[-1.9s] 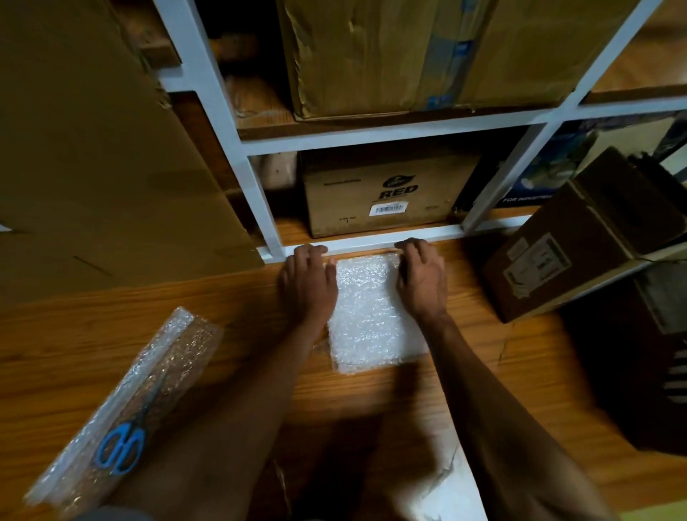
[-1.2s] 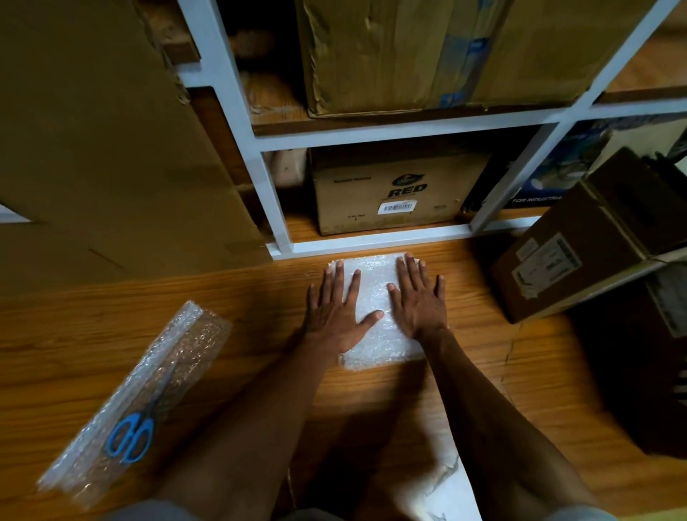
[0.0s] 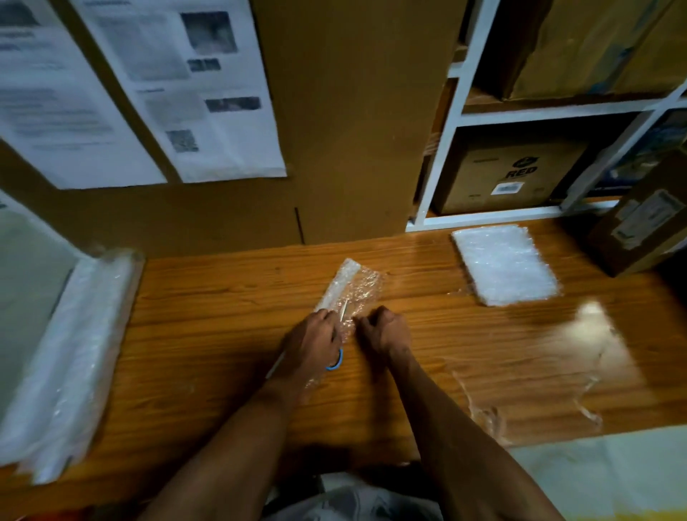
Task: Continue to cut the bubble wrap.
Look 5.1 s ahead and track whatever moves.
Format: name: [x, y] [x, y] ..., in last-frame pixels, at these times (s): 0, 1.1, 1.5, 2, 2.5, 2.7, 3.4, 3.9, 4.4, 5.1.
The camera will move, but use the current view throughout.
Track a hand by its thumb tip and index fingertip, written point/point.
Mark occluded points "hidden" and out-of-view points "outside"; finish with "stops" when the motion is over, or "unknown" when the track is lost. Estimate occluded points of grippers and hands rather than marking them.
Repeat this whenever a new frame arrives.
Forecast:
blue-handled scissors: [337, 344] [285, 311] [316, 339] [321, 328] [348, 310] [348, 306] [334, 292] [340, 294] [350, 301] [322, 310]
clear bubble wrap sheet: [341, 312] [342, 329] [351, 335] [356, 339] [366, 343] [369, 343] [371, 341] [371, 342] [373, 344] [364, 337]
left hand: [337, 334]/[335, 331] [288, 323]/[278, 329] [314, 346]/[308, 346] [317, 335]/[308, 345] [347, 316]/[338, 327] [349, 312]/[338, 321] [339, 293]/[325, 311] [342, 298]/[331, 311] [351, 301]/[339, 315] [319, 320]/[320, 332]
right hand: [358, 316]/[373, 323] [385, 326]/[393, 332] [393, 339]/[402, 341] [403, 335]/[415, 337] [393, 327]/[403, 294] [405, 337]/[405, 299] [405, 321]/[426, 293] [416, 316]/[433, 297] [403, 327]/[427, 298] [348, 343]/[380, 310]

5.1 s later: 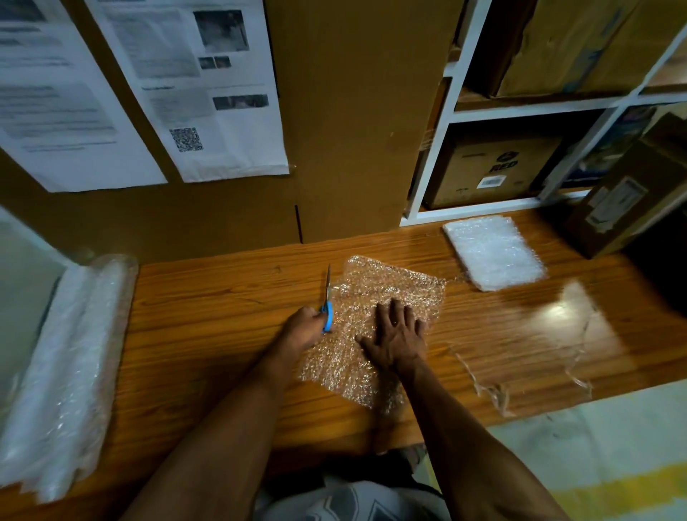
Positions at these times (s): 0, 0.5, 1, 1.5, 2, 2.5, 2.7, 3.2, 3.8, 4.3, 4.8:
blue-handled scissors: [327, 304] [343, 329] [325, 305] [318, 308] [327, 313] [321, 347] [327, 365] [333, 403] [342, 413] [343, 400] [344, 395]
clear bubble wrap sheet: [370, 328] [373, 325] [373, 332] [360, 321] [351, 318] [345, 322] [345, 321] [349, 326] [351, 335] stops
left hand: [327, 314]/[328, 325] [346, 347]/[340, 352] [323, 320]/[320, 317] [313, 325]/[306, 317] [324, 327]/[318, 322] [333, 363]/[321, 366] [334, 387]/[328, 383] [340, 420]/[341, 421] [354, 415]/[350, 421] [355, 422]/[339, 414] [343, 400]/[352, 406]
right hand: [357, 332]/[384, 301] [377, 353]/[382, 329] [368, 370]/[375, 343] [346, 342]/[375, 319] [348, 350]/[369, 329] [355, 374]/[360, 356] [364, 370]/[360, 356] [359, 362]/[363, 358] [360, 378]/[364, 371] [363, 380]/[365, 377] [363, 381]/[361, 367]

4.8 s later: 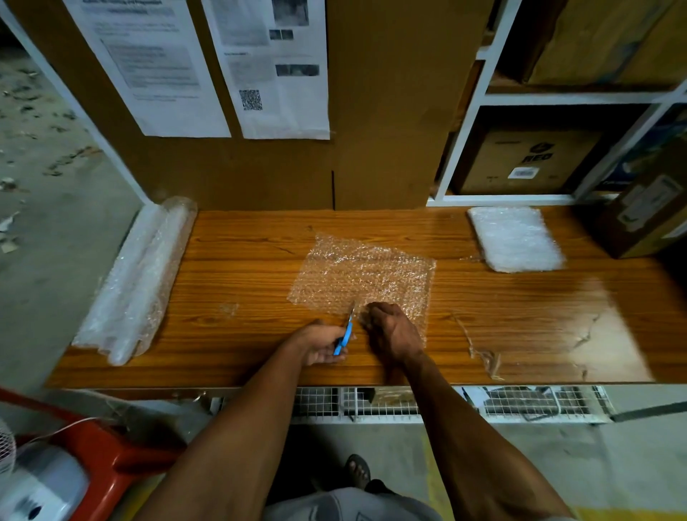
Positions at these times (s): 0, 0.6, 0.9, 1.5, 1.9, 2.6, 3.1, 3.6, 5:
blue-handled scissors: [348, 329] [351, 323] [353, 326] [360, 313] [362, 313] [365, 307] [370, 301] [371, 299] [380, 295]
clear bubble wrap sheet: [365, 283] [370, 283] [372, 285] [374, 289] [374, 288] [376, 285] [378, 286] [379, 285] [387, 294]
left hand: [347, 332]/[353, 339] [355, 341]/[350, 340] [350, 337]/[354, 341] [360, 330]/[358, 331] [364, 321]/[364, 328] [363, 322]/[361, 321] [379, 307]/[372, 318] [376, 313]/[373, 315] [382, 302]/[382, 306]
right hand: [366, 322]/[367, 313] [370, 316]/[375, 310] [369, 327]/[384, 293] [370, 333]/[388, 293] [368, 338]/[387, 290] [373, 328]/[389, 286] [375, 331]/[391, 286] [374, 331]/[393, 285] [382, 308]/[399, 274]

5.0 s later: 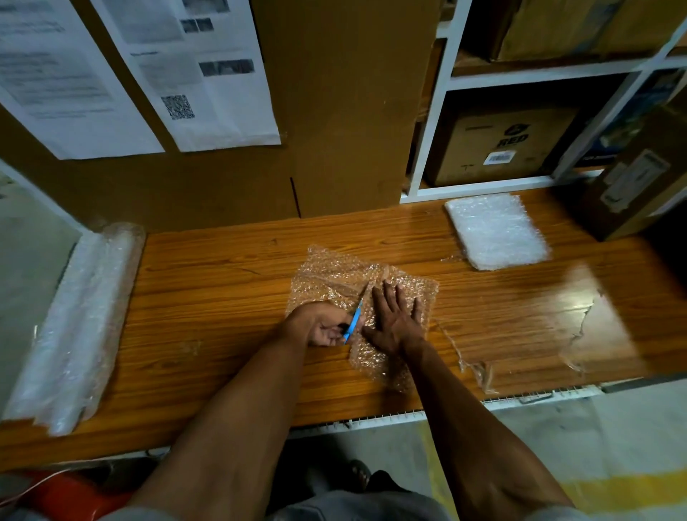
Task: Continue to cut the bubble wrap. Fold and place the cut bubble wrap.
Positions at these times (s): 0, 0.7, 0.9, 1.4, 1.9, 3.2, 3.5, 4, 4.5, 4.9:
blue-handled scissors: [356, 315] [357, 304] [359, 303] [363, 300] [369, 294] [327, 302] [334, 298] [326, 312] stops
clear bubble wrap sheet: [365, 309] [370, 307] [372, 307] [389, 324] [390, 324] [393, 330] [390, 332] [394, 328] [401, 312] [392, 288]
left hand: [359, 322]/[360, 328] [357, 315]/[358, 320] [358, 311]/[359, 317] [362, 308]/[364, 313] [374, 298]/[367, 306] [313, 311]/[308, 304] [338, 309]/[333, 311] [369, 308]/[368, 308] [364, 289]/[377, 286] [355, 258]/[368, 255]
right hand: [361, 327]/[376, 286] [355, 325]/[380, 287] [355, 326]/[381, 287] [353, 332]/[382, 287] [354, 333]/[383, 288] [424, 327]/[454, 321] [426, 330]/[445, 329] [430, 328]/[429, 331] [438, 305]/[430, 300] [437, 280]/[435, 264]

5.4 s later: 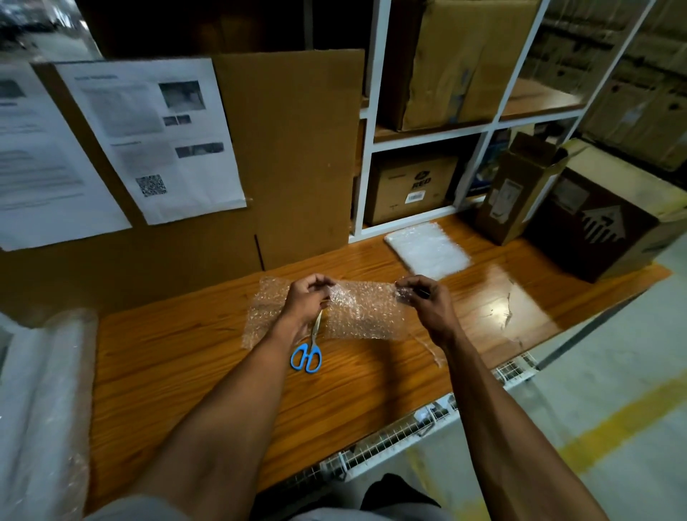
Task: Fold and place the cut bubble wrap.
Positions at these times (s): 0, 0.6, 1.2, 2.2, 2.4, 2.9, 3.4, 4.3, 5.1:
clear bubble wrap sheet: [367, 309] [384, 289] [430, 262] [427, 250] [429, 248] [425, 251] [433, 250] stops
left hand: [328, 292]/[335, 286] [349, 274]/[356, 267] [410, 252]/[407, 245] [411, 243]/[402, 236] [427, 237]/[415, 225] [421, 246]/[404, 238] [349, 275]/[341, 275] [255, 309]/[245, 305] [255, 297]/[251, 276]
right hand: [402, 294]/[399, 287] [424, 273]/[412, 269] [453, 246]/[447, 232] [456, 237]/[449, 228] [445, 242]/[436, 227] [441, 246]/[437, 233] [384, 276]/[381, 267] [301, 305]/[313, 303] [308, 299]/[305, 292]

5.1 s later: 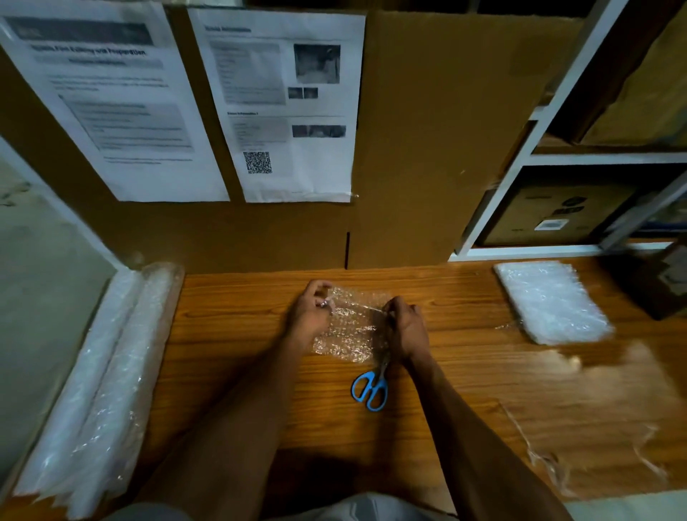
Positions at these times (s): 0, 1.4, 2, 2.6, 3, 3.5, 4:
smaller clear bubble wrap piece: [353, 324] [509, 310] [552, 278] [554, 277] [543, 279] [541, 280] [550, 280]
left hand: [332, 305]/[334, 282] [480, 288]/[473, 277] [530, 280]/[530, 269] [551, 276]/[539, 259] [554, 295]/[534, 270] [553, 297]/[530, 271] [545, 283]/[528, 267]
right hand: [388, 323]/[387, 315] [547, 301]/[553, 292] [583, 286]/[571, 262] [572, 272]/[566, 249] [557, 279]/[554, 263] [559, 278]/[556, 262] [574, 266]/[565, 260]

